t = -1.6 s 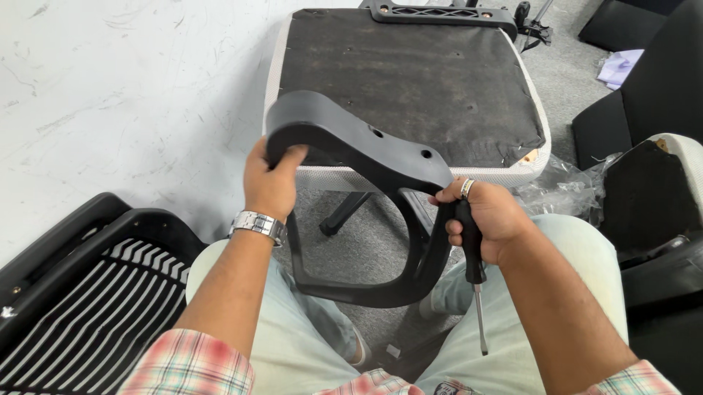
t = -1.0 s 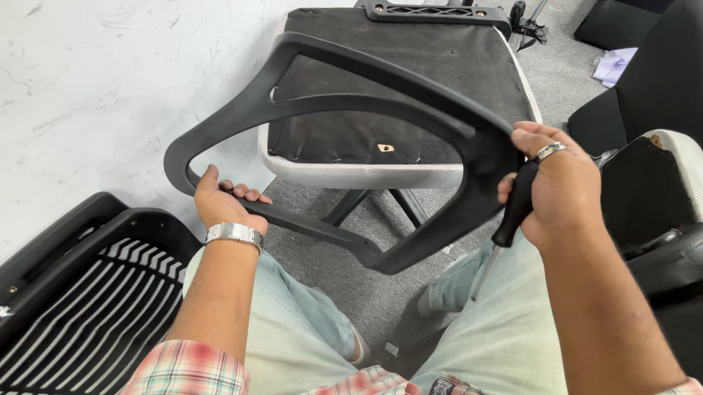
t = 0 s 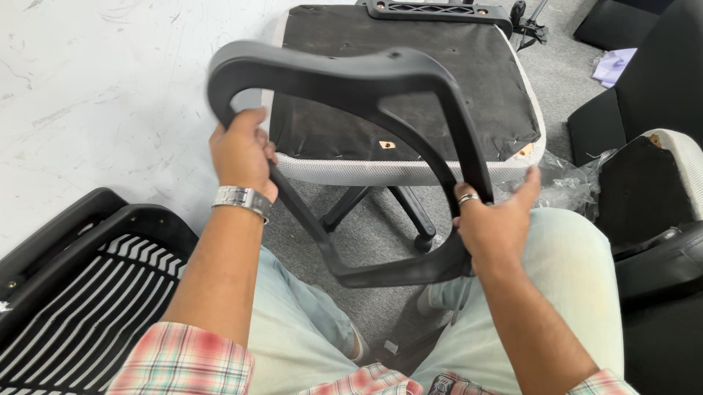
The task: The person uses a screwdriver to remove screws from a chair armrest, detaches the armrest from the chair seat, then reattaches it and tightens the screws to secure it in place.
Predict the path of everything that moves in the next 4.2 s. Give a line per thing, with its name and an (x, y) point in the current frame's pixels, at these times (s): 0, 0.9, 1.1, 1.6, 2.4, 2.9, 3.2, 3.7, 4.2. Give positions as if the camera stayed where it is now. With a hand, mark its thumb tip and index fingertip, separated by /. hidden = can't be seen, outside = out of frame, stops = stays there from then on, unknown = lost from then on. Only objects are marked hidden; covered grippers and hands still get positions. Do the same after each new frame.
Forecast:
black plastic loop armrest: (357, 126) (369, 178) (366, 178) (416, 178) (444, 167) (452, 168) (450, 168) (445, 168) (446, 161)
black-handled screwdriver: (466, 270) (434, 268) (424, 270) (450, 259) (484, 221) (505, 209) (495, 219) (467, 244) (465, 234)
left hand: (259, 108)/(257, 115) (453, 192)/(478, 152) (447, 189)/(484, 150) (333, 185)/(294, 140) (373, 202)/(357, 195) (388, 199)/(350, 192) (390, 199)/(347, 194) (386, 200)/(339, 197) (388, 191)/(336, 188)
right hand: (461, 190)/(533, 170) (469, 188)/(467, 187) (470, 193)/(461, 192) (514, 192)/(495, 203) (542, 172)/(529, 169) (557, 146)/(545, 150) (535, 149)/(525, 156) (492, 159)/(465, 177) (494, 152)/(474, 168)

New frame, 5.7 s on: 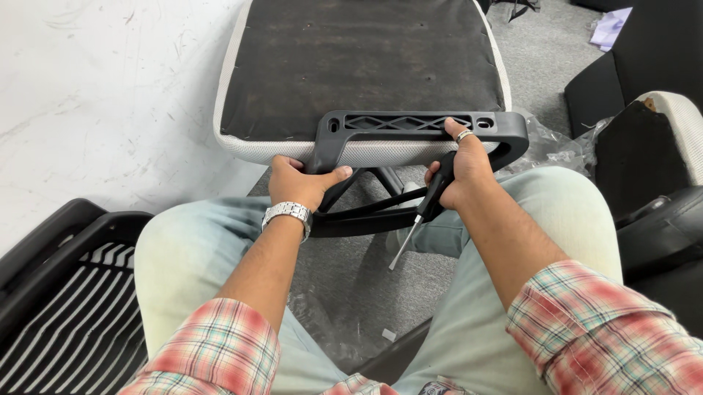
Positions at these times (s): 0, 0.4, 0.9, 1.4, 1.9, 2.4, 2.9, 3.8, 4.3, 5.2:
black plastic loop armrest: (409, 137) (410, 141) (412, 143) (412, 148) (416, 153) (419, 156) (419, 160) (417, 148) (419, 134) (411, 138)
black-handled screwdriver: (427, 205) (429, 211) (433, 212) (434, 216) (438, 217) (439, 225) (428, 228) (429, 230) (430, 231) (445, 197)
chair seat with black underside and white mesh edge: (362, 64) (362, 64) (362, 64) (359, 71) (355, 81) (359, 85) (346, 76) stops
left hand: (349, 170)/(300, 168) (349, 175)/(300, 174) (350, 177)/(302, 179) (255, 127)/(264, 142) (257, 151)/(259, 158) (262, 160)/(237, 195) (357, 211)/(322, 196) (358, 199)/(320, 187) (362, 188)/(319, 151) (466, 213)/(433, 173)
right hand: (448, 118)/(447, 139) (451, 125)/(449, 144) (452, 129)/(449, 146) (454, 135)/(451, 151) (459, 138)/(455, 153) (462, 132)/(452, 157) (460, 146)/(453, 162) (459, 131)/(446, 159) (472, 128)/(445, 167) (465, 114)/(452, 135)

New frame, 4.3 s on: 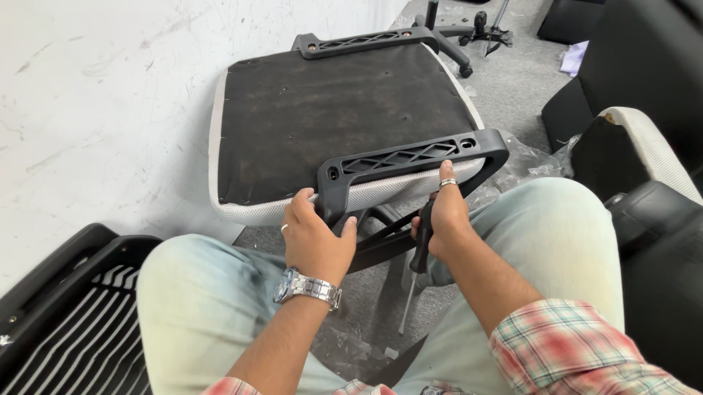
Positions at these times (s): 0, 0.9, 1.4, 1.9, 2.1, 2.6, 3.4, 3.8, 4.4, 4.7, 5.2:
black-handled screwdriver: (420, 258) (429, 225) (423, 221) (426, 192) (429, 178) (437, 185) (443, 216) (471, 236) (528, 350) outside outside
left hand: (351, 221)/(309, 189) (449, 239)/(416, 203) (439, 224)/(418, 202) (448, 189)/(441, 182) (453, 169)/(450, 166) (461, 162)/(461, 174) (473, 197)/(468, 211) (509, 232)/(498, 192) (624, 313)/(613, 286) outside/(692, 368) outside
right hand: (448, 159)/(428, 196) (439, 150)/(429, 168) (460, 149)/(443, 162) (481, 136)/(466, 143) (489, 136)/(474, 143) (508, 143)/(490, 152) (538, 169)/(517, 176) (582, 202)/(558, 208) (676, 328)/(644, 323) outside/(693, 386) outside

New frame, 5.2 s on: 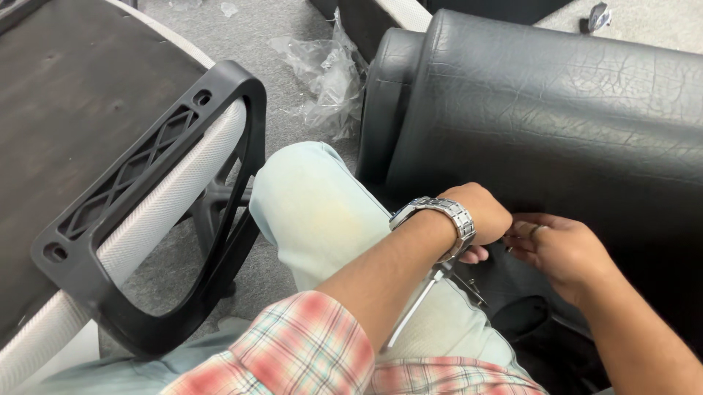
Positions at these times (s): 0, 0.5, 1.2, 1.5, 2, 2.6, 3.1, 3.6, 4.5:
black-handled screwdriver: (439, 271) hidden hidden hidden hidden (351, 259) (255, 303) (187, 355) outside
brass screw with washer: hidden hidden hidden hidden hidden (415, 169) (294, 188) (176, 229) (98, 249)
left hand: (497, 218)/(492, 239) (491, 236)/(480, 230) (490, 234)/(475, 227) (496, 245)/(477, 236) (499, 231)/(479, 218) (417, 199)/(403, 184) (295, 207)/(287, 203) (171, 252)/(175, 239) (11, 282)/(14, 271)
right hand: (519, 224)/(507, 219) (493, 241)/(499, 229) (492, 243)/(494, 230) (497, 243)/(496, 227) (492, 210)/(481, 209) (420, 168)/(414, 165) (305, 186)/(298, 180) (180, 224)/(170, 227) (104, 246)/(102, 245)

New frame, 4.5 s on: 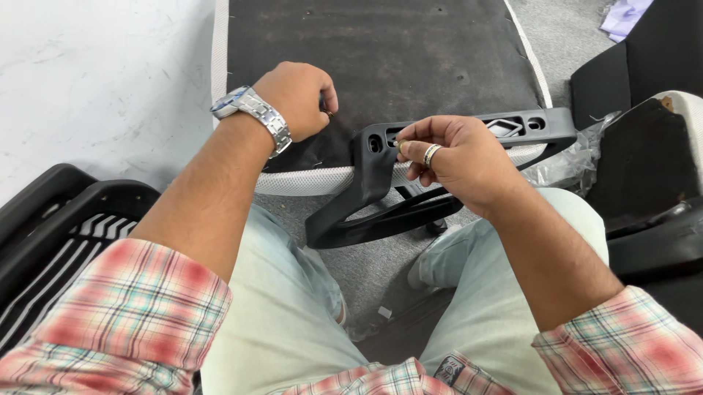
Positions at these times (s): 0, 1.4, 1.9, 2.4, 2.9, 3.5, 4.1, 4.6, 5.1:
brass screw with washer: (398, 144) (401, 129) (398, 122) (379, 113) (362, 125) (363, 127) (362, 130) (363, 129) hidden
left hand: (321, 117)/(326, 111) (378, 191)/(355, 163) (368, 185)/(341, 156) (367, 183)/(343, 161) (367, 185)/(344, 162) stops
right hand: (407, 145)/(398, 142) (404, 131)/(399, 122) (392, 129)/(391, 118) (380, 123)/(379, 106) (365, 134)/(363, 118) (369, 132)/(366, 121) (365, 134)/(365, 123) (365, 135)/(363, 117) (361, 135)/(361, 118)

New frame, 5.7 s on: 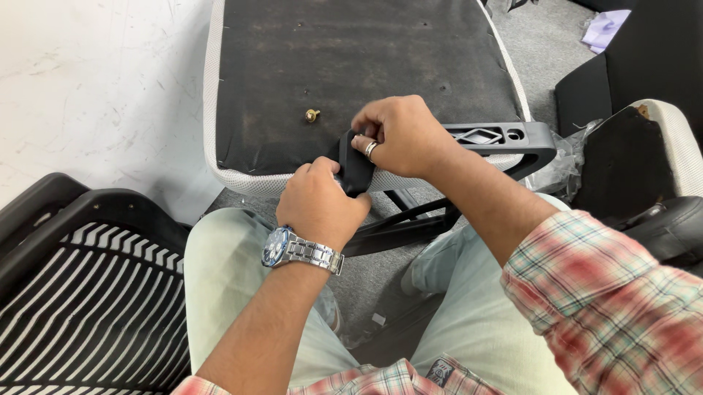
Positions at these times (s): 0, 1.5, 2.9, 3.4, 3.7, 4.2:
black plastic loop armrest: (437, 154) (437, 157) (437, 157) (429, 154) (420, 155) (380, 158)
black-handled screwdriver: hidden hidden (405, 170) (310, 173) (304, 168) (273, 151)
chair seat with black underside and white mesh edge: (362, 71) (362, 71) (362, 71) (362, 71) (362, 71) (347, 73)
brass screw with washer: (312, 114) (318, 114) (506, 97) (574, 110) (558, 120) (518, 147)
left hand: (362, 197)/(335, 170) (308, 120)/(323, 104) (488, 106)/(477, 107) (463, 164)/(449, 136) (455, 168)/(444, 135) (401, 173)/(401, 137)
right hand: (358, 144)/(359, 129) (403, 134)/(401, 119) (520, 96)/(508, 96) (583, 114)/(580, 110) (566, 123)/(565, 118) (524, 151)/(522, 144)

